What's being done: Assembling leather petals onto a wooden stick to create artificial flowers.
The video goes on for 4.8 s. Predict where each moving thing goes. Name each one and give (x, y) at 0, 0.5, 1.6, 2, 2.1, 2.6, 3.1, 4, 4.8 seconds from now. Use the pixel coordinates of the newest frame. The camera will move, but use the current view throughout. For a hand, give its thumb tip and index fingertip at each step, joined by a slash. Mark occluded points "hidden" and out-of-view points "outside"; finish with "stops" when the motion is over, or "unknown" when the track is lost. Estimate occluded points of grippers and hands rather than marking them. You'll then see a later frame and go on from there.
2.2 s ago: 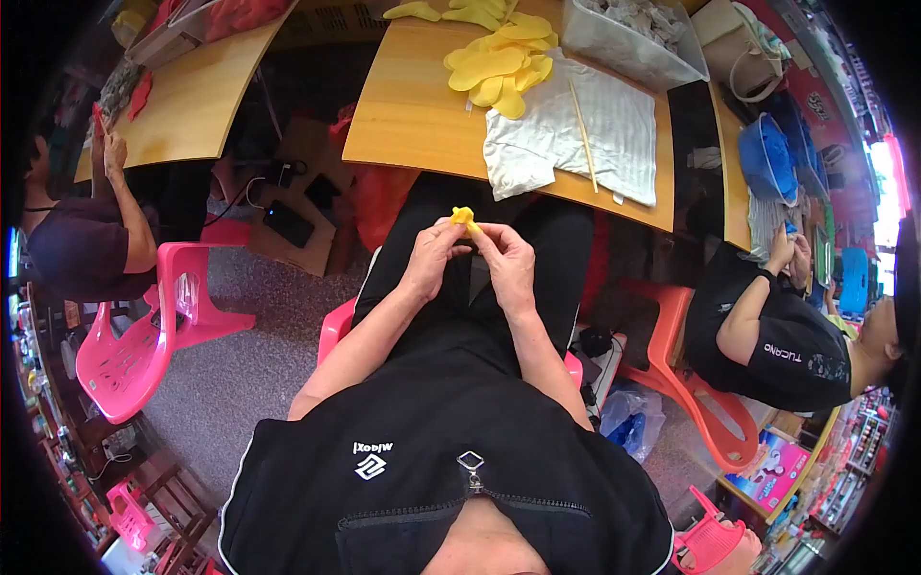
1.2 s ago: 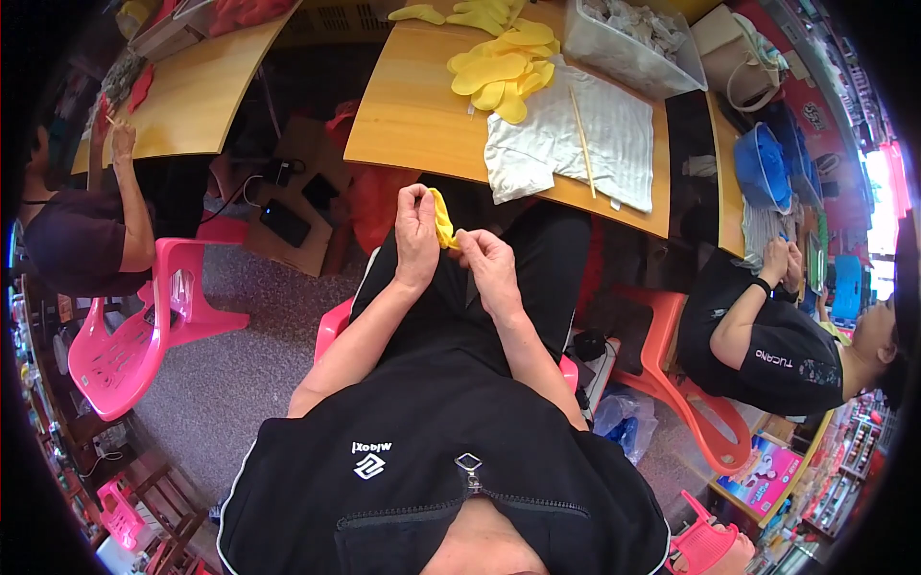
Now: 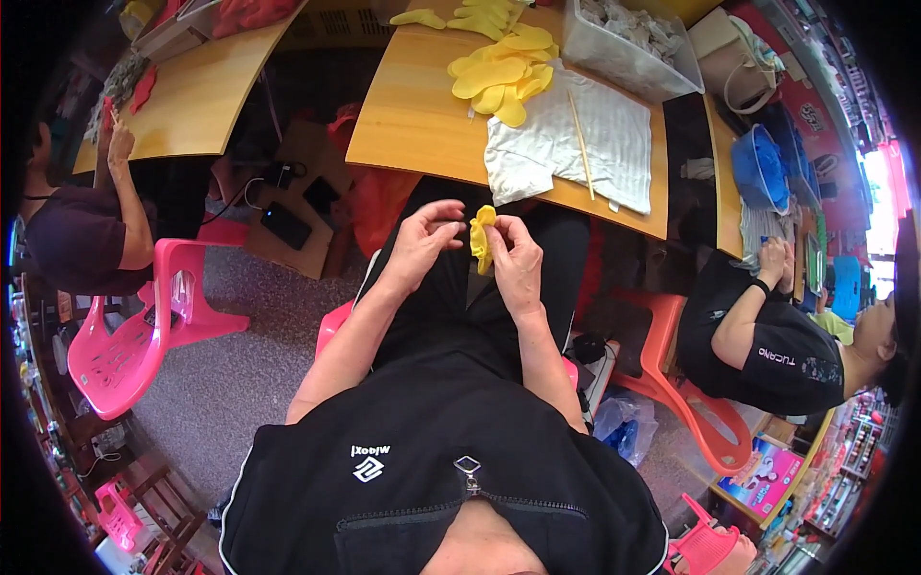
yellow fabric petal piece: (482, 237) (478, 264) (475, 271) (466, 280) (465, 279) (471, 277) (457, 257) (449, 285) (446, 264)
left hand: (459, 220)/(463, 211) (464, 262)/(464, 256) (468, 276)/(468, 272) (459, 281)/(460, 271) (458, 275)/(453, 269) (470, 270)/(467, 258) (443, 248)/(437, 237) (442, 285)/(451, 274) (439, 247)/(443, 247)
right hand: (490, 227)/(492, 224) (486, 258)/(486, 255) (487, 267)/(492, 260) (476, 274)/(480, 265) (474, 273)/(478, 265) (485, 268)/(489, 261) (470, 277)/(468, 272) (458, 295)/(451, 299) (462, 274)/(466, 260)

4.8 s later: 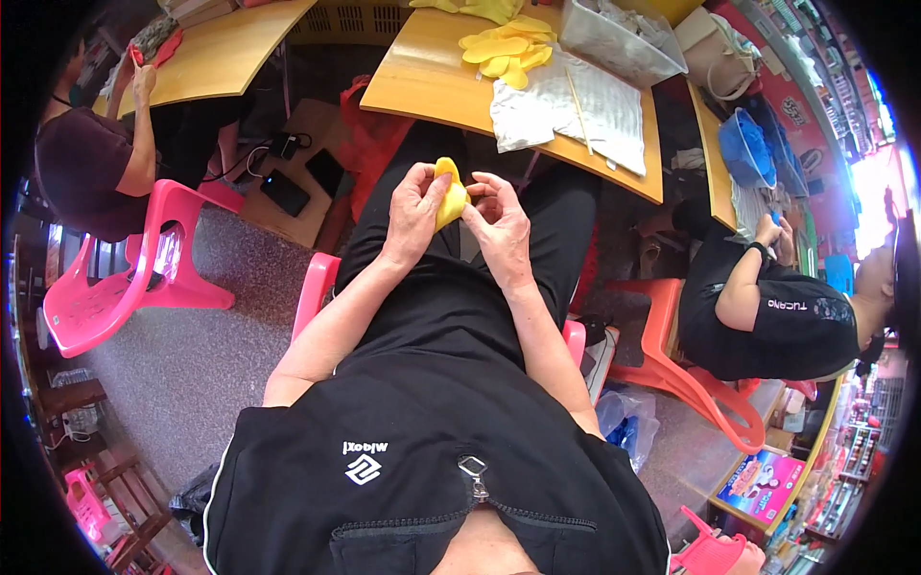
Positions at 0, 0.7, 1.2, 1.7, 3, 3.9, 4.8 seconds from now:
yellow fabric petal piece: (450, 194) (439, 175) (384, 143) (385, 149) (399, 155) (417, 162) (409, 165)
wooden stick: (578, 111) (580, 104) (452, 161) (450, 170) (449, 190) (445, 185) (437, 192)
left hand: (445, 174)/(448, 179) (444, 150)/(448, 151) (365, 122)/(376, 123) (366, 129)/(375, 129) (391, 144)/(395, 139) (404, 150)/(417, 151) (396, 139)/(411, 141)
right hand: (466, 202)/(471, 189) (586, 121)/(596, 119) (498, 199)/(487, 192) (494, 205)/(486, 198) (490, 212)/(483, 205) (474, 210)/(461, 211) (459, 218)/(447, 224)

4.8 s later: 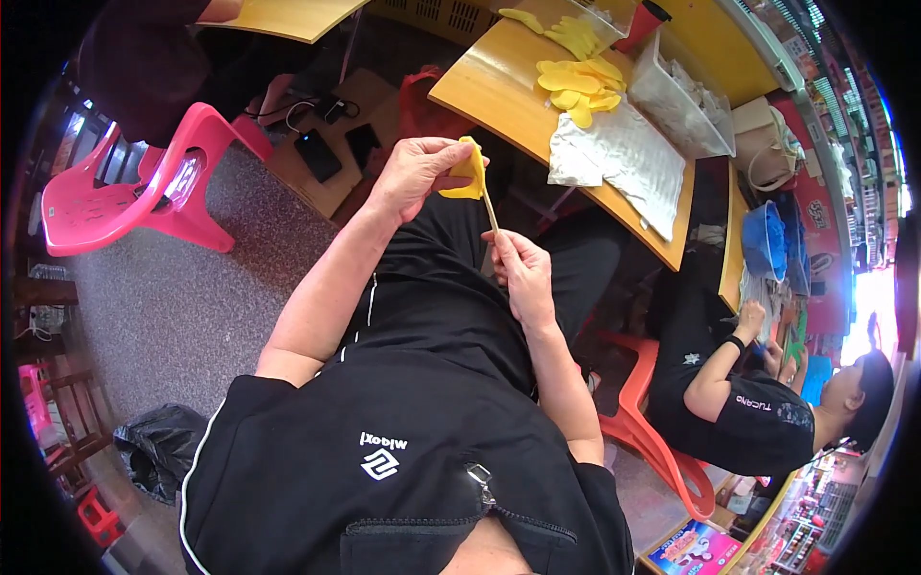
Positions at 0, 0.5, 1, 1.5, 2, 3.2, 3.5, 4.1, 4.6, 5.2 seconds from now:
yellow fabric petal piece: (469, 171) (468, 178) (469, 176) (465, 177) (478, 180) (494, 166) (474, 174) (468, 177) stops
wooden stick: (488, 206) (481, 213) (483, 212) (485, 210) (490, 210) (510, 201) (490, 209) stops
left hand: (466, 142)/(478, 148) (474, 156)/(477, 161) (469, 151)/(479, 157) (466, 151)/(476, 158) (469, 147)/(461, 142) (465, 188)/(473, 162) (462, 145)/(474, 127) (459, 145)/(474, 143) stops
right hand: (500, 237)/(485, 239) (492, 242)/(477, 247) (495, 239)/(480, 243) (498, 237)/(483, 242) (503, 231)/(500, 229) (517, 224)/(502, 223) (500, 234)/(484, 236) (495, 235)/(478, 238) (499, 236)/(483, 240) (502, 235)/(497, 231)

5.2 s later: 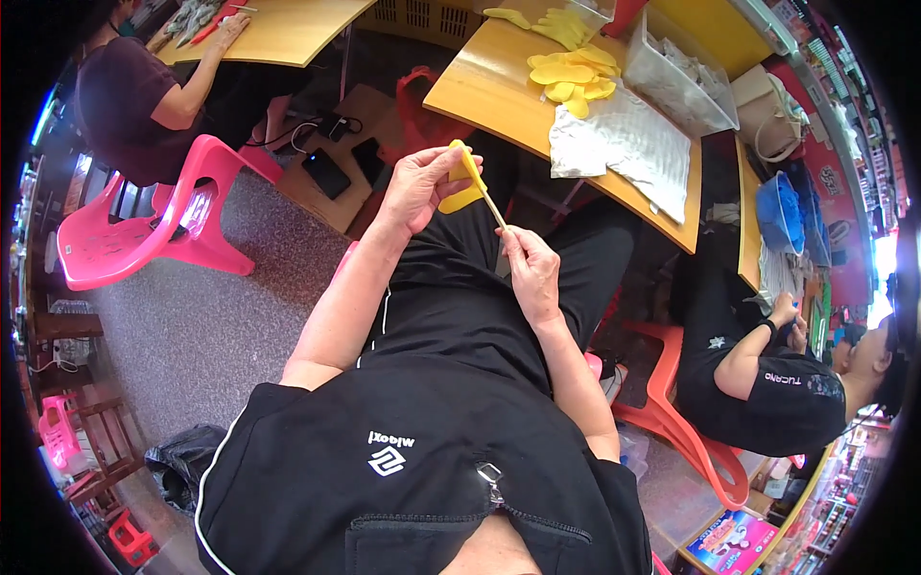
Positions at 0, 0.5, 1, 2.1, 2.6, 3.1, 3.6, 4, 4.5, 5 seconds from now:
yellow fabric petal piece: (463, 180) (458, 182) (462, 179) (467, 182) (488, 175) (471, 175) (434, 175) (472, 213) stops
wooden stick: (494, 208) (488, 214) (487, 214) (494, 211) (518, 202) (494, 214) (545, 195) (617, 147) (587, 137) (587, 137)
left hand: (456, 148)/(469, 152) (456, 155)/(466, 161) (459, 155)/(471, 162) (465, 168)/(471, 179) (466, 198)/(463, 194) (453, 173)/(465, 155) (426, 146)/(434, 148) (465, 189)/(478, 199) (464, 193)/(475, 204) (461, 198)/(469, 211)
right hand: (509, 233)/(504, 230) (500, 237)/(490, 242) (499, 237)/(485, 243) (504, 228)/(491, 234) (526, 221)/(514, 225) (507, 232)/(494, 237) (568, 231)/(556, 234) (616, 149)/(605, 151) (698, 68)/(702, 67) (660, 88)/(674, 62)

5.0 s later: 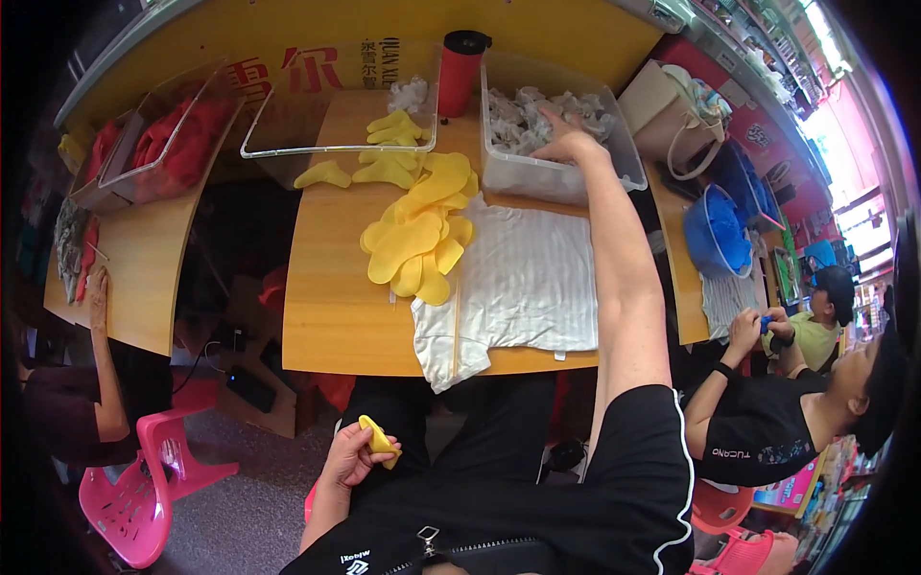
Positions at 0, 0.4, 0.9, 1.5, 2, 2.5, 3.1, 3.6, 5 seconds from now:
yellow fabric petal piece: (378, 440) (379, 441) (379, 441) (380, 443) (382, 441) (391, 434) (386, 453) (402, 443) (406, 455)
bunch of small plastic bags of gray filling: (564, 131) (570, 126) (606, 121) (546, 293) stops
small plastic bag of gray filling: hidden hidden hidden hidden (582, 242) (473, 343) (429, 422) (423, 419) (437, 430)
left hand: (366, 426)/(379, 431) (366, 428)/(380, 432) (366, 425)/(377, 428) (366, 426)/(378, 427) (368, 425)/(380, 427) (376, 420)/(391, 417) (384, 443)/(387, 433) (407, 431)/(408, 421) (416, 450)/(423, 420)
right hand: (535, 161)/(544, 111) (565, 132)/(572, 112) (622, 120)/(615, 92) (568, 292)/(556, 261) (584, 234)/(582, 235) (480, 362)/(473, 339) (432, 435)/(431, 415) (435, 428)/(426, 419) (446, 417)/(424, 408)

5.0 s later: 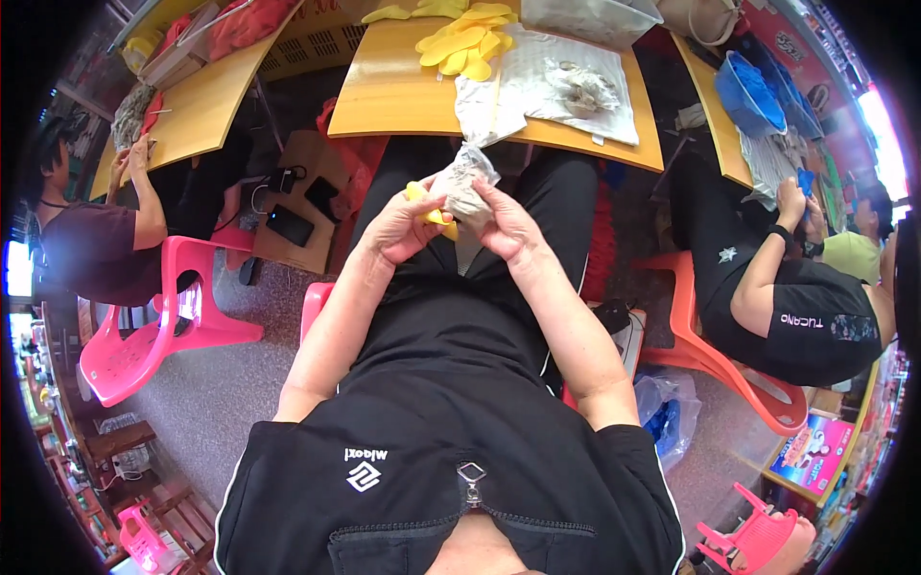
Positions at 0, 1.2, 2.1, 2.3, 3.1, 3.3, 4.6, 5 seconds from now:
yellow fabric petal piece: (430, 210) (447, 235) (446, 236) (442, 235) (425, 213) (419, 210) (436, 214) (444, 217)
small plastic bag of gray filling: (468, 188) (475, 204) (471, 208) (472, 209) (487, 203) (481, 205) (474, 218) (474, 220)
left hand: (441, 191)/(454, 175) (457, 216)/(463, 217) (460, 222)/(461, 223) (458, 226)/(458, 223) (426, 203)/(428, 198) (412, 197)/(415, 193) (441, 212)/(417, 192) (450, 221)/(447, 220)
right hand: (479, 175)/(458, 173) (483, 183)/(474, 180) (471, 189)/(459, 190) (473, 188)/(460, 186) (491, 184)/(482, 175) (472, 198)/(472, 188) (456, 208)/(464, 195) (456, 207)/(461, 197)

